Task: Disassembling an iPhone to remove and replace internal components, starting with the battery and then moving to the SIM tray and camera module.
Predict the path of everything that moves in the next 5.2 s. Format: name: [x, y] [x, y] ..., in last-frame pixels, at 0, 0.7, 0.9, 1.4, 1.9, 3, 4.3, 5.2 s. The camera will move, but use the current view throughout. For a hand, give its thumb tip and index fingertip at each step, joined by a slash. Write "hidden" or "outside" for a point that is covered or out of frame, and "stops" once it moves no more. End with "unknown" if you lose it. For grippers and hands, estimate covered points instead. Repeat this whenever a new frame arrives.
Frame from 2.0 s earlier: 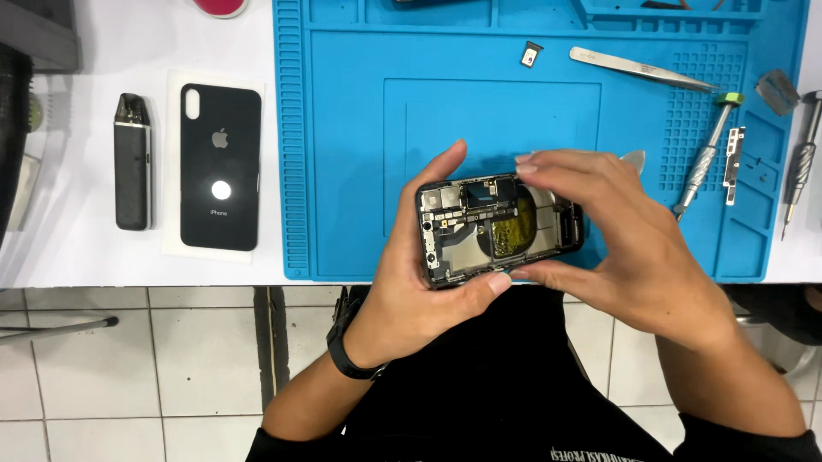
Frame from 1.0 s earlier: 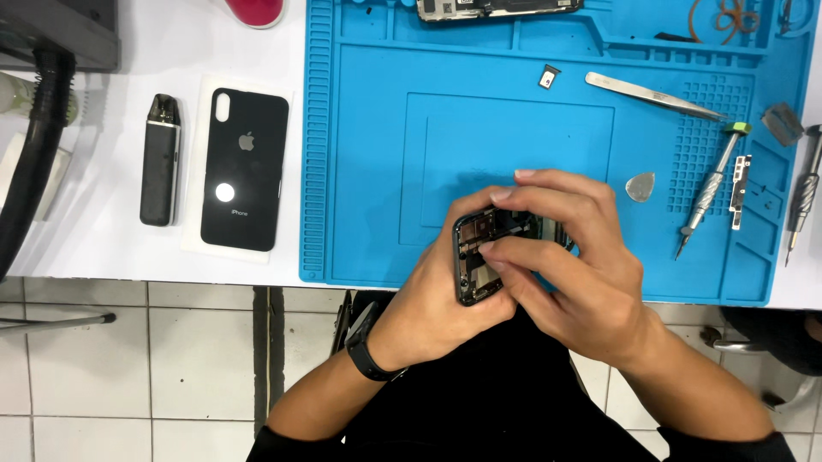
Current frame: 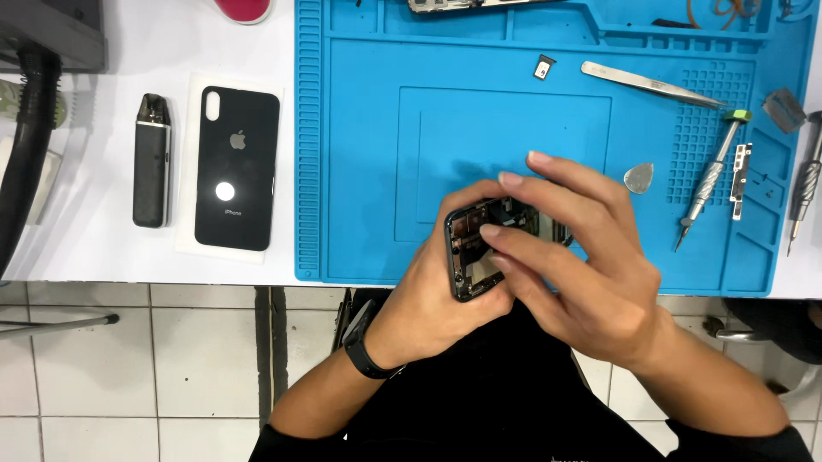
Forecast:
opened iPhone chassis with exposed internals: [506, 243] [512, 237] [512, 238] [519, 243] [518, 243] [519, 260] [513, 260] [512, 253]
left hand: [521, 276]/[502, 184] [517, 278]/[502, 185] [526, 283]/[503, 186] [516, 294]/[492, 184] [524, 298]/[502, 194] [524, 312]/[511, 198] [521, 306]/[508, 196] [524, 300]/[506, 197]
right hand: [504, 240]/[491, 229] [520, 279]/[482, 257] [537, 259]/[504, 248] [609, 225]/[592, 200] [578, 223]/[588, 195] [498, 228]/[495, 205] [502, 226]/[490, 218] [485, 225]/[491, 217]

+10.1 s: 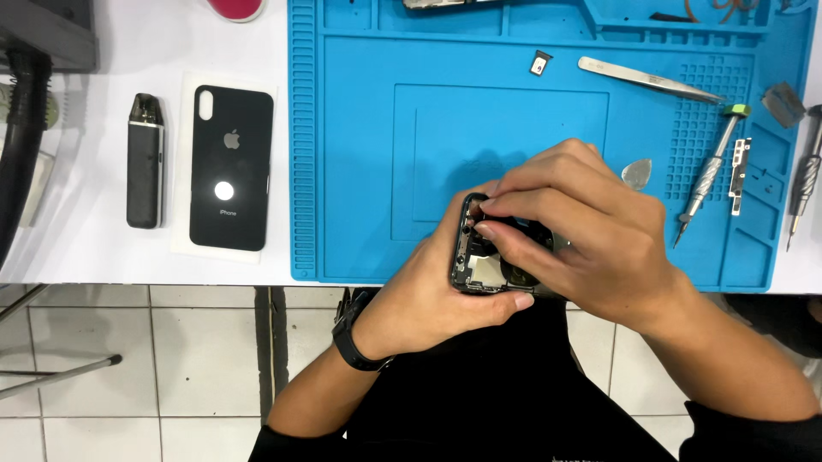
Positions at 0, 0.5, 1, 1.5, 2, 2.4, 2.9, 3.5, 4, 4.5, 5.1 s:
opened iPhone chassis with exposed internals: [514, 250] [511, 249] [513, 250] [515, 251] [519, 249] [519, 239] [524, 260] [520, 266] [504, 252] [498, 254] [495, 259]
left hand: [528, 296]/[509, 190] [527, 299]/[507, 192] [526, 296]/[509, 190] [524, 299]/[508, 188] [518, 303]/[512, 189] [487, 255]/[498, 215] [487, 255]/[478, 186] [481, 237]/[484, 211] [471, 215]/[481, 182] [464, 213]/[475, 184] [465, 206]/[466, 190]
right hand: [480, 218]/[488, 209] [480, 215]/[489, 209] [483, 213]/[488, 207] [480, 218]/[492, 206] [575, 204]/[565, 174] [583, 220]/[561, 189] [584, 219]/[545, 203] [582, 245]/[560, 227] [556, 221]/[529, 211] [551, 220]/[524, 213] [547, 223]/[519, 214]

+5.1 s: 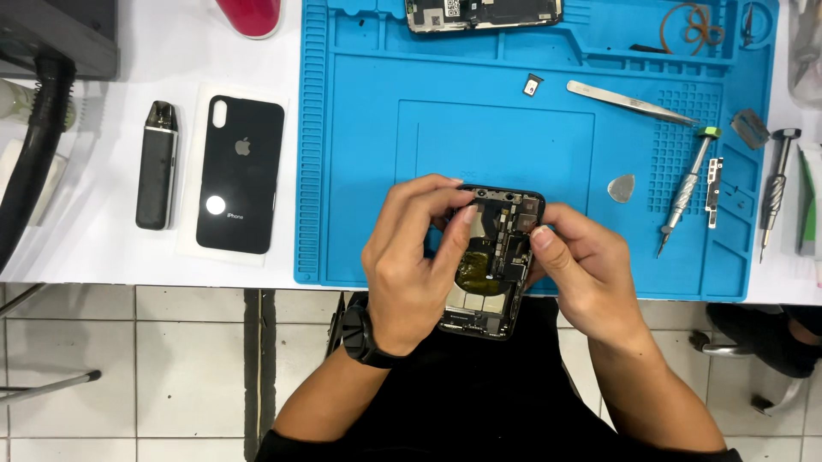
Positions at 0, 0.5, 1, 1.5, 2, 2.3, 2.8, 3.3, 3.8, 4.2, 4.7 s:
opened iPhone chassis with exposed internals: [491, 263] [489, 261] [488, 263] [489, 261] [489, 263] [491, 264] [492, 263] [491, 262] [490, 263] [503, 267] [528, 275]
left hand: [464, 210]/[466, 197] [461, 207]/[466, 194] [460, 206]/[462, 199] [462, 209]/[463, 195] [461, 213]/[469, 198] [469, 213]/[469, 199] [464, 208]/[465, 197] [463, 206]/[464, 198] [460, 207]/[463, 199] [476, 232]/[472, 183] [448, 237]/[442, 274]
right hand: [539, 231]/[513, 224] [535, 233]/[511, 224] [534, 234]/[508, 227] [533, 232]/[512, 221] [535, 231]/[513, 222] [536, 231]/[513, 222] [535, 233]/[512, 224] [534, 231]/[512, 226] [531, 229]/[512, 225] [547, 224]/[523, 220] [575, 214]/[546, 220]

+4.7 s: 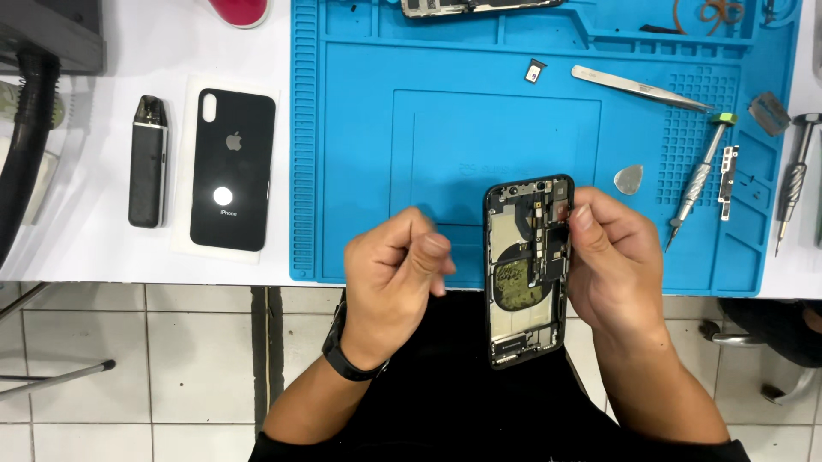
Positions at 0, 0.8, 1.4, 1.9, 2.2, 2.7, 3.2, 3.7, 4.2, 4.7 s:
opened iPhone chassis with exposed internals: [528, 269] [509, 279] [504, 279] [500, 282] [498, 280] [496, 278] [496, 278] [498, 277] [503, 275] [526, 272]
left hand: [441, 234]/[437, 271] [478, 234]/[474, 213] [473, 225]/[479, 212] [476, 222]/[472, 218] [470, 226]/[470, 208] [470, 221]/[474, 208] [466, 221]/[471, 205] [468, 216]/[473, 207] [470, 215]/[474, 205] [470, 231]/[469, 190]
right hand: [578, 207]/[547, 212] [573, 257]/[554, 238] [567, 256]/[549, 240] [560, 253]/[542, 240] [558, 249]/[540, 241] [555, 247]/[537, 238] [552, 244]/[534, 235] [551, 241]/[533, 234] [556, 232]/[539, 238] [587, 219]/[565, 214]

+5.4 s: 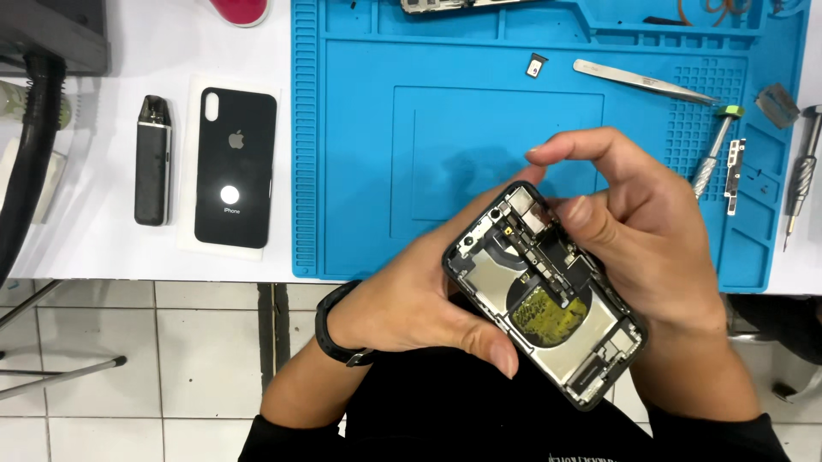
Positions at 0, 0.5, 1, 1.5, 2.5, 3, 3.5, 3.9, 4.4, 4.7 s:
opened iPhone chassis with exposed internals: [545, 295] [527, 244] [528, 249] [517, 249] [529, 260] [521, 254] [516, 236] [512, 229] [512, 226] [510, 220]
left hand: [507, 360]/[532, 170] [524, 329]/[506, 168] [534, 324]/[507, 177] [529, 308]/[501, 177] [531, 326]/[510, 193] [538, 305]/[506, 185] [532, 277]/[504, 183] [531, 267]/[497, 175] [524, 264]/[496, 175] [522, 257]/[494, 170]
right hand: [566, 204]/[541, 157] [601, 176]/[598, 147] [553, 248]/[556, 226] [529, 238]/[504, 236] [565, 253]/[565, 241] [519, 246]/[520, 242] [517, 244]/[526, 241] [506, 236]/[528, 223] [500, 244]/[514, 228] [504, 234]/[515, 223]

